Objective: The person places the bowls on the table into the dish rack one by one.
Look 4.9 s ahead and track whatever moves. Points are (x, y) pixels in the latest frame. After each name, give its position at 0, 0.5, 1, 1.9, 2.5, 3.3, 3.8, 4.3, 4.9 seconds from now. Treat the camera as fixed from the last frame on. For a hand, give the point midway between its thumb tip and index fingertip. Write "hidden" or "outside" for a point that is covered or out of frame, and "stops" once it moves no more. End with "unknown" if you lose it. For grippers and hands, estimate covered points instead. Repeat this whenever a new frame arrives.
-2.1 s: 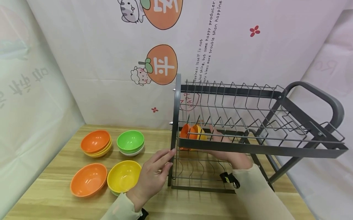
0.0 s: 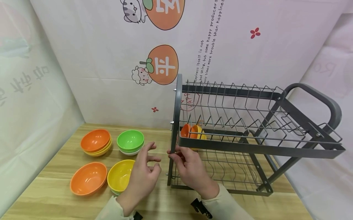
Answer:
orange bowl: (89, 179) (89, 179) (89, 179) (91, 179) (90, 176) (88, 175) (94, 170) (112, 170) (140, 178)
left hand: (160, 153) (131, 150) (88, 158) (89, 174) (88, 175) (84, 175) (88, 166) (104, 168) (132, 173)

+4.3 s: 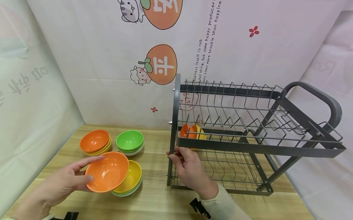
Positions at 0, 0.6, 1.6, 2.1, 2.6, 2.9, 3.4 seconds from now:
orange bowl: (108, 172) (136, 180) (151, 185) (156, 184) (166, 186) (180, 186) (209, 167)
left hand: (102, 169) (131, 174) (146, 179) (151, 178) (160, 177) (165, 164) (178, 161)
right hand: (172, 155) (172, 154) (171, 173) (170, 175) (180, 177) (192, 177) (217, 165)

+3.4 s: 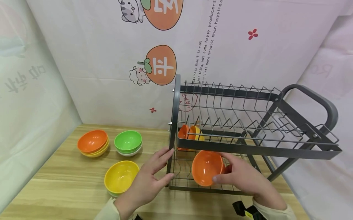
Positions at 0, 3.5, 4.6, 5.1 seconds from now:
orange bowl: (208, 168) (204, 136) stops
left hand: (177, 162) (175, 155) (175, 155) (167, 157)
right hand: (216, 166) (203, 140) (190, 152) (178, 155)

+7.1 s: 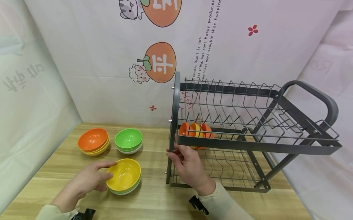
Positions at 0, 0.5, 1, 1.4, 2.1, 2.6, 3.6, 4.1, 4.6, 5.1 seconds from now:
yellow bowl: (124, 175) (124, 174) (126, 174) (127, 174) (128, 171) (138, 171) (159, 179) (168, 183) (171, 183) (196, 176)
left hand: (119, 170) (117, 171) (117, 169) (118, 168) (118, 164) (127, 165) (145, 171) (155, 174) (160, 175) (167, 161)
right hand: (173, 147) (173, 147) (173, 147) (171, 151) (171, 153) (171, 152) (179, 171) (177, 175) (180, 176) (207, 169)

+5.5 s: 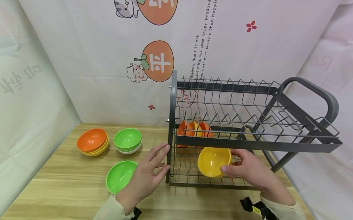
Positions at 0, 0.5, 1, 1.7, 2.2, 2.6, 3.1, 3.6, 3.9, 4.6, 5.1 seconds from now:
yellow bowl: (215, 161) (225, 144) (220, 135) (216, 132) (213, 132) (212, 132) (213, 132) stops
left hand: (173, 157) (174, 153) (173, 154) (173, 154) (173, 154) (173, 153) (173, 153) (173, 153) (173, 153) (173, 154) (162, 150)
right hand: (225, 158) (229, 139) (221, 133) (216, 130) (212, 130) (209, 131) (217, 130) (216, 132) (219, 136) (202, 144) (177, 152)

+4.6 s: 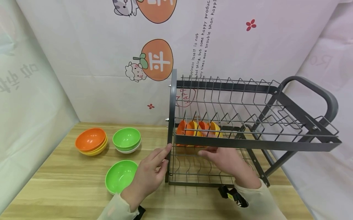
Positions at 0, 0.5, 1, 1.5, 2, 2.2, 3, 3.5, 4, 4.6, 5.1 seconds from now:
left hand: (173, 154) (162, 150) (148, 145) (140, 144) (127, 153) (119, 162) (118, 174) (119, 175) (117, 175) (116, 173) (114, 169)
right hand: (202, 143) (177, 151) (171, 150) (171, 147) (170, 149) stops

